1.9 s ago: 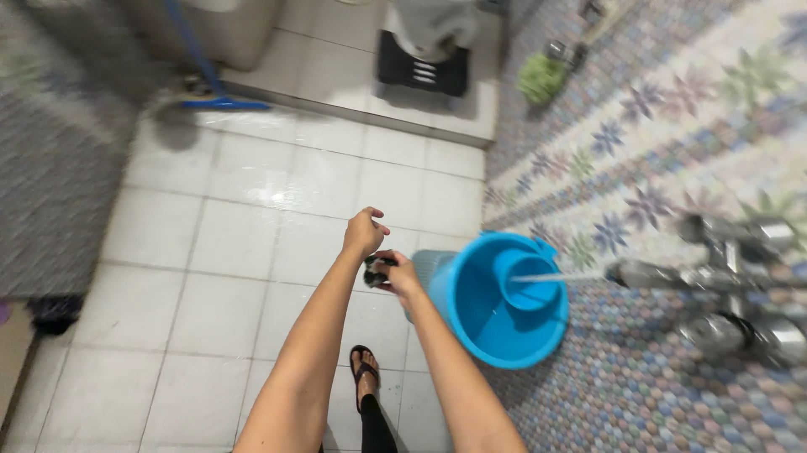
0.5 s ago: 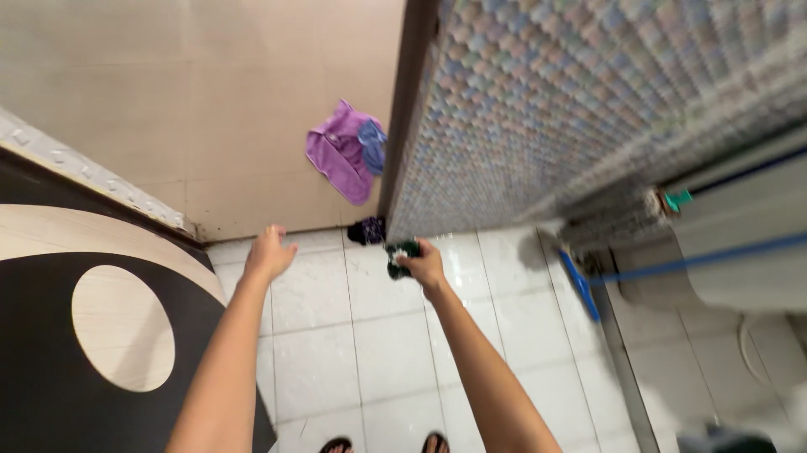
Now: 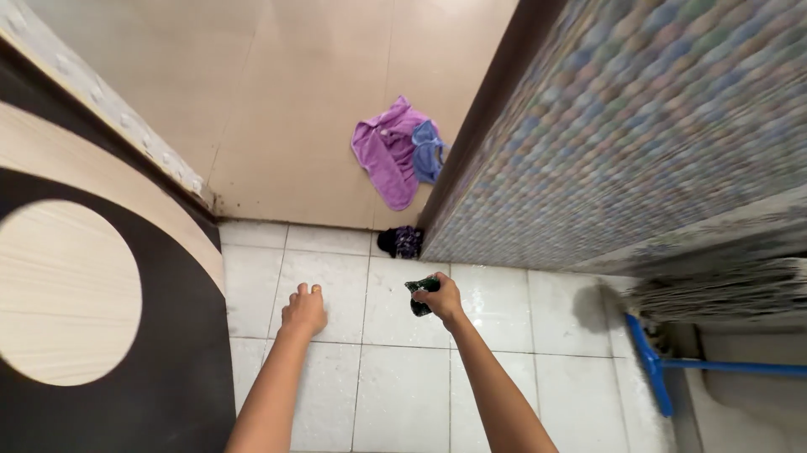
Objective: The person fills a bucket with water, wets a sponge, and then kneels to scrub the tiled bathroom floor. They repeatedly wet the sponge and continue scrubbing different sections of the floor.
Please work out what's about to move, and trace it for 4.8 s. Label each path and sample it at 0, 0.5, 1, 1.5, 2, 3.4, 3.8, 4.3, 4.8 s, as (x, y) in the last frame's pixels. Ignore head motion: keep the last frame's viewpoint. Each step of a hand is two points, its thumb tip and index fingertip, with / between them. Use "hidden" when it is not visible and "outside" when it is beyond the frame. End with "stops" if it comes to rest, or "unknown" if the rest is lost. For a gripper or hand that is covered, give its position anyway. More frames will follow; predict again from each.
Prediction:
dark green scrub pad: (421, 296) (394, 315) (401, 275) hidden hidden (408, 259) stops
black and purple patterned cloth bundle: (400, 242) (400, 242) (400, 242) (404, 238) (405, 237) (423, 180) stops
left hand: (322, 314)/(315, 291) (338, 350)/(345, 324) (367, 353)/(351, 301) (370, 336)/(350, 287) (370, 337)/(349, 288) (349, 301)/(329, 263) (349, 277)/(330, 256) (337, 266)/(333, 258) (337, 266)/(334, 254)
right hand: (416, 298)/(424, 288) (397, 316)/(388, 305) (399, 263)/(389, 236) (403, 237)/(396, 228) (402, 240)/(397, 233) (397, 266)/(403, 256) stops

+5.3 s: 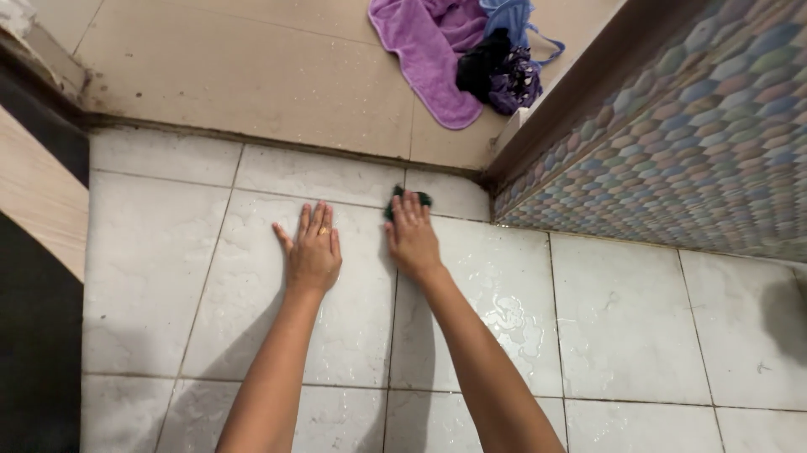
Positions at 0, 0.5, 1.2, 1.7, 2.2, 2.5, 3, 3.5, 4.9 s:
dark green scrub pad: (407, 203) (445, 185) (432, 178) (471, 207) (467, 251) (326, 262) (414, 207) (364, 225) (329, 240)
left hand: (334, 231)/(326, 206) (333, 231)/(326, 204) (332, 227)/(325, 199) (329, 226)/(321, 203) (289, 253)/(287, 226) (274, 255)/(258, 227) (270, 254)/(259, 222) (264, 255)/(258, 223) (260, 252)/(258, 222)
right hand: (388, 224)/(398, 197) (419, 194)/(438, 172) (421, 193)/(421, 169) (464, 220)/(463, 206) (451, 262)/(458, 239) (328, 294)/(324, 263) (394, 226)/(402, 206) (359, 238)/(365, 215) (342, 269)/(322, 243)

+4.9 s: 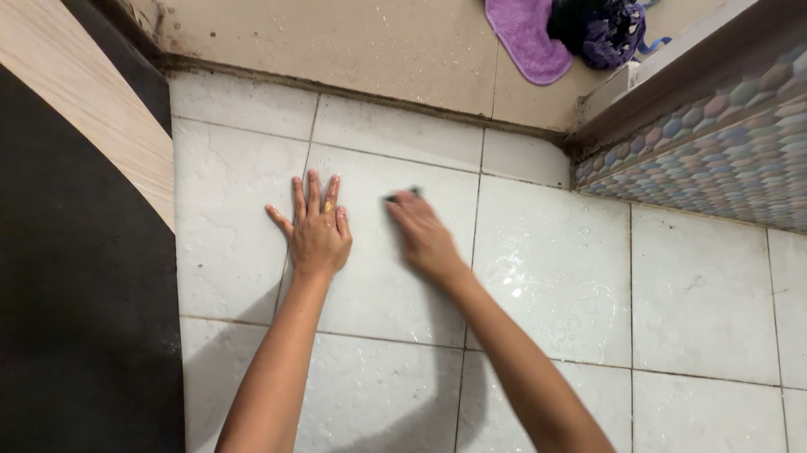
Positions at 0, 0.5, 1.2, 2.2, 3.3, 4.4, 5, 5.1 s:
dark green scrub pad: (403, 200) (475, 134) (534, 140) (430, 159) (347, 109) (287, 91) (204, 72) (202, 77)
left hand: (339, 209)/(334, 178) (339, 209)/(334, 176) (337, 207)/(331, 175) (340, 203)/(306, 170) (276, 198)/(221, 173) (255, 200)/(216, 166) stops
right hand: (415, 230)/(396, 202) (448, 137)/(463, 122) (529, 172)/(527, 137) (398, 182)/(429, 153) (327, 136)/(342, 104) (285, 127)/(281, 91) (219, 110)/(183, 72) (215, 115)/(182, 85)

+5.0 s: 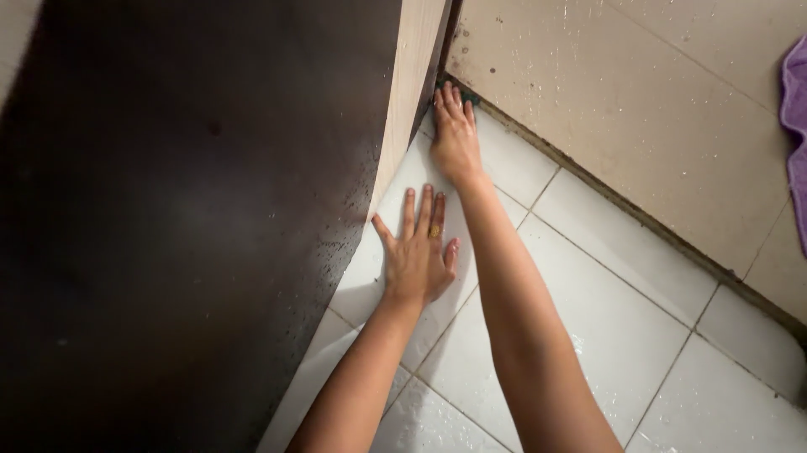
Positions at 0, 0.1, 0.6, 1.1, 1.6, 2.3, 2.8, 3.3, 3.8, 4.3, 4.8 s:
dark green scrub pad: (456, 94) (454, 99) (587, 185) (659, 271) (582, 269) (480, 213) (413, 186) (545, 201) (538, 239) (675, 375) (680, 374)
left hand: (451, 241)/(435, 193) (452, 243)/(434, 195) (447, 229)/(423, 183) (435, 225)/(422, 183) (399, 257)/(401, 228) (399, 284)/(374, 249) (408, 294)/(371, 245) (410, 290)/(399, 246) (423, 274)/(433, 241) (455, 279)/(416, 225) (463, 279)/(430, 229)
right hand: (447, 132)/(438, 87) (444, 136)/(432, 98) (550, 198)/(566, 171) (637, 271)/(648, 255) (578, 299)/(573, 257) (489, 251)/(468, 219) (433, 229)/(402, 192) (539, 241)/(537, 195) (522, 279)/(527, 238) (634, 387)/(668, 357) (613, 375)/(670, 356)

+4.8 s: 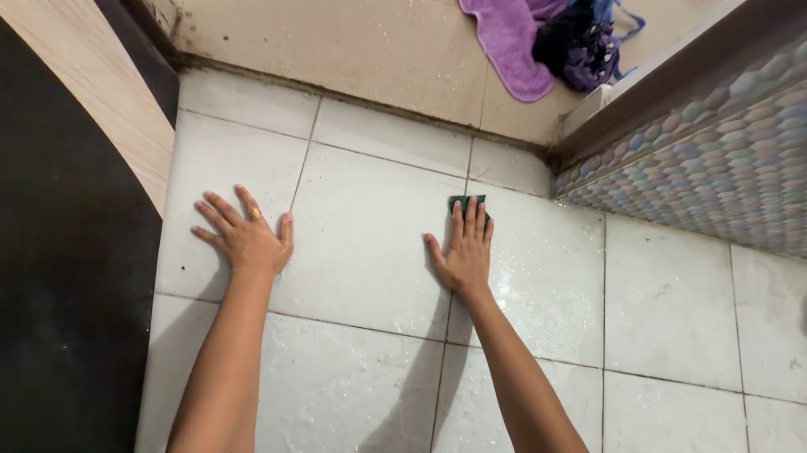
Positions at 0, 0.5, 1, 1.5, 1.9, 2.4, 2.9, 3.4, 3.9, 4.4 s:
dark green scrub pad: (469, 209) (471, 206) (384, 259) (410, 191) (441, 201) (308, 214) (472, 213) (494, 274) (507, 323) (474, 281)
left hand: (288, 216)/(239, 186) (314, 230)/(305, 199) (313, 229)/(313, 197) (304, 221)/(286, 189) (289, 215)/(280, 188) (283, 205)/(264, 182) (315, 211)/(307, 194) (345, 242)/(338, 208) (448, 259)/(450, 231) (459, 232)/(468, 213)
right hand: (429, 233)/(462, 200) (438, 225)/(462, 198) (376, 280)/(377, 260) (399, 205)/(397, 178) (427, 215)/(430, 186) (285, 258)/(277, 216) (445, 222)/(461, 195) (468, 288)/(488, 253) (487, 346)/(501, 308) (459, 304)/(471, 270)

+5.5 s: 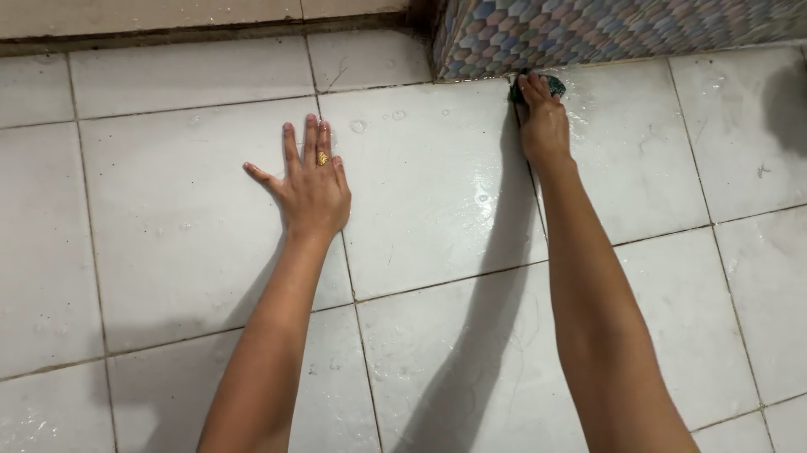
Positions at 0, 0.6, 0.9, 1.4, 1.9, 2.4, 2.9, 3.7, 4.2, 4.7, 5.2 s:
dark green scrub pad: (537, 89) (409, 52) (348, 54) (410, 57) (560, 105) (504, 114) (513, 113) (504, 102) (505, 101) (324, 108) (339, 209)
left hand: (333, 161)/(322, 124) (337, 159)/(322, 123) (339, 158)/(324, 123) (331, 160)/(322, 124) (362, 180)/(363, 146) (370, 186)/(367, 153) (443, 185)/(426, 147) (449, 180)/(428, 144) (297, 191)/(286, 150) (288, 185)/(273, 136) (290, 196)/(280, 167)
right hand: (525, 100)/(520, 73) (401, 80)/(399, 40) (356, 88)/(340, 56) (414, 91)/(396, 41) (545, 123)/(554, 89) (503, 133)/(494, 103) (518, 134)/(503, 100) (470, 108)/(499, 81) (472, 109)/(498, 83) (283, 131)/(315, 88) (314, 257)/(323, 204)

